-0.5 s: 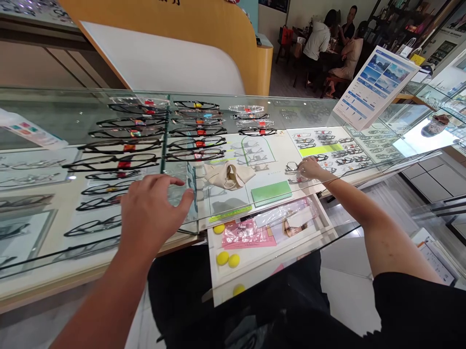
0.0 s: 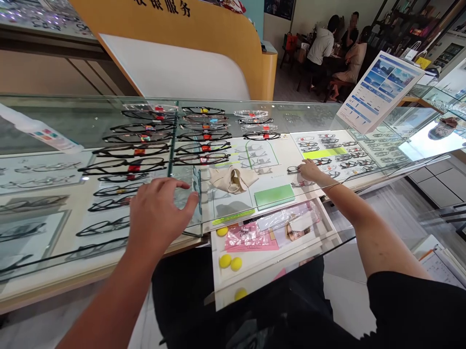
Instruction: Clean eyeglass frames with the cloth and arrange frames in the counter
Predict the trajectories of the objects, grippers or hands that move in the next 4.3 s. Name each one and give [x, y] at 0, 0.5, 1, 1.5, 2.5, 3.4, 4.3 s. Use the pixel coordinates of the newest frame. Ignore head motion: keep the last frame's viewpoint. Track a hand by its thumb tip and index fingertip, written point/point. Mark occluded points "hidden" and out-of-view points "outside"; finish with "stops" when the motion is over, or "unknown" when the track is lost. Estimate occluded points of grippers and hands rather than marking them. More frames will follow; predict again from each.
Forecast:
left hand: [192, 191]/[187, 189] [192, 190]/[188, 189] [192, 191]/[187, 189] [193, 191]/[188, 189] [192, 190]/[187, 189] [192, 190]/[187, 189] [204, 194]/[202, 177]
right hand: [302, 173]/[298, 171] [302, 173]/[299, 172] [305, 181]/[302, 181] [305, 179]/[300, 176] [302, 179]/[296, 174] [299, 178]/[295, 172] [302, 177]/[299, 174]

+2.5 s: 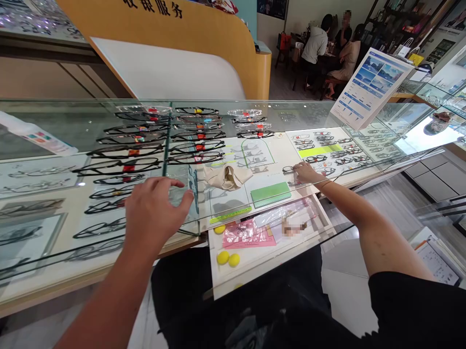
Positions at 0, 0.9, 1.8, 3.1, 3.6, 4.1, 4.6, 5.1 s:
left hand: [187, 189]/[183, 188] [187, 188]/[183, 188] [200, 192]/[197, 176] [187, 188]/[183, 189] [162, 137]/[153, 146] [198, 101]/[192, 108] [256, 135]/[252, 132] [257, 136]/[251, 135]
right hand: [298, 176]/[293, 172] [295, 176]/[291, 169] [298, 174]/[295, 171] [274, 241]/[282, 240] unknown

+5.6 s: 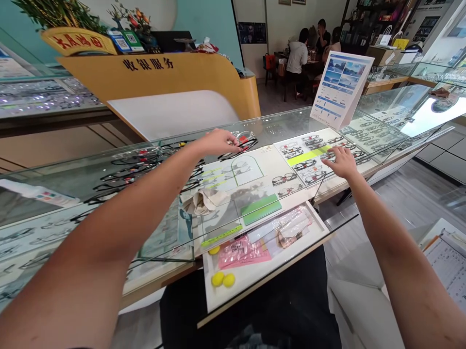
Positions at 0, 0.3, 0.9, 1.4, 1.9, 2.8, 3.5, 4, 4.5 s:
bunch of black and clear eyeglass frames: [239, 147] [272, 203] [276, 209] [270, 170] [277, 165] stops
left hand: [244, 152]/[238, 152] [276, 210]/[273, 207] [279, 208]/[277, 212] [271, 173]/[269, 176] [277, 167]/[276, 168] [278, 172]/[276, 172] [278, 172]/[277, 173] [278, 166]/[277, 164] [279, 167]/[277, 165]

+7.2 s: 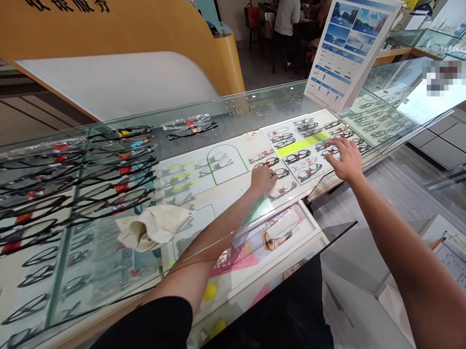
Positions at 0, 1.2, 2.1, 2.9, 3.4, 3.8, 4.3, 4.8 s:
bunch of clear and black eyeglass frames: [190, 127] [190, 127] [190, 127] [190, 127] [190, 127] [190, 127] [198, 124] [204, 121]
left hand: [276, 174]/[275, 177] [267, 162]/[269, 165] [268, 160]/[265, 159] [281, 207]/[279, 210] [249, 274]/[244, 270] [181, 110]/[176, 123] [203, 129]/[196, 128] [214, 130]/[205, 130]
right hand: [325, 153]/[324, 143] [326, 152]/[324, 144] [326, 153]/[325, 144] [323, 147]/[335, 133] unknown

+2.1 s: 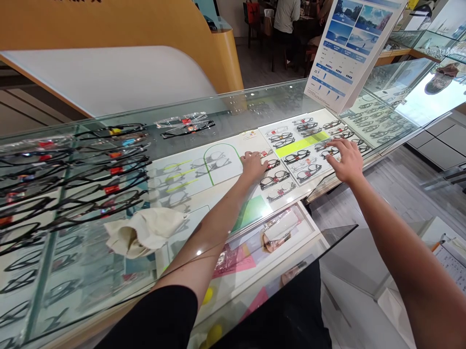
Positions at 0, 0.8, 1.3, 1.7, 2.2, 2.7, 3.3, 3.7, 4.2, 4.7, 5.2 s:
bunch of clear and black eyeglass frames: [186, 125] [186, 125] [186, 125] [186, 125] [195, 123] [201, 120] [282, 252] [262, 187] [254, 143] [257, 144] [259, 143]
left hand: [267, 161]/[264, 160] [280, 209]/[278, 212] [247, 283]/[242, 278] [176, 108]/[171, 121] [200, 127]/[192, 127] [212, 129]/[202, 129] [283, 262]/[277, 262] [262, 195]/[264, 197] [250, 149]/[253, 151] [256, 144]/[255, 146] [262, 143]/[257, 140]
right hand: [326, 154]/[325, 145] [324, 148]/[336, 135] unknown

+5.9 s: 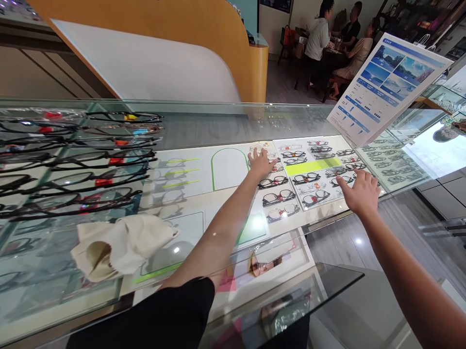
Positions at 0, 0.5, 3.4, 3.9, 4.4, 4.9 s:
bunch of clear and black eyeglass frames: [268, 156] [269, 157] [256, 165] stops
bunch of black eyeglass frames with red tags: [91, 194] [91, 194] [102, 187] [118, 181] [121, 192] outside
left hand: [276, 158]/[268, 150] [278, 159]/[268, 153] [69, 201]/[86, 198] [117, 191]/[114, 191] [119, 204]/[111, 203] outside

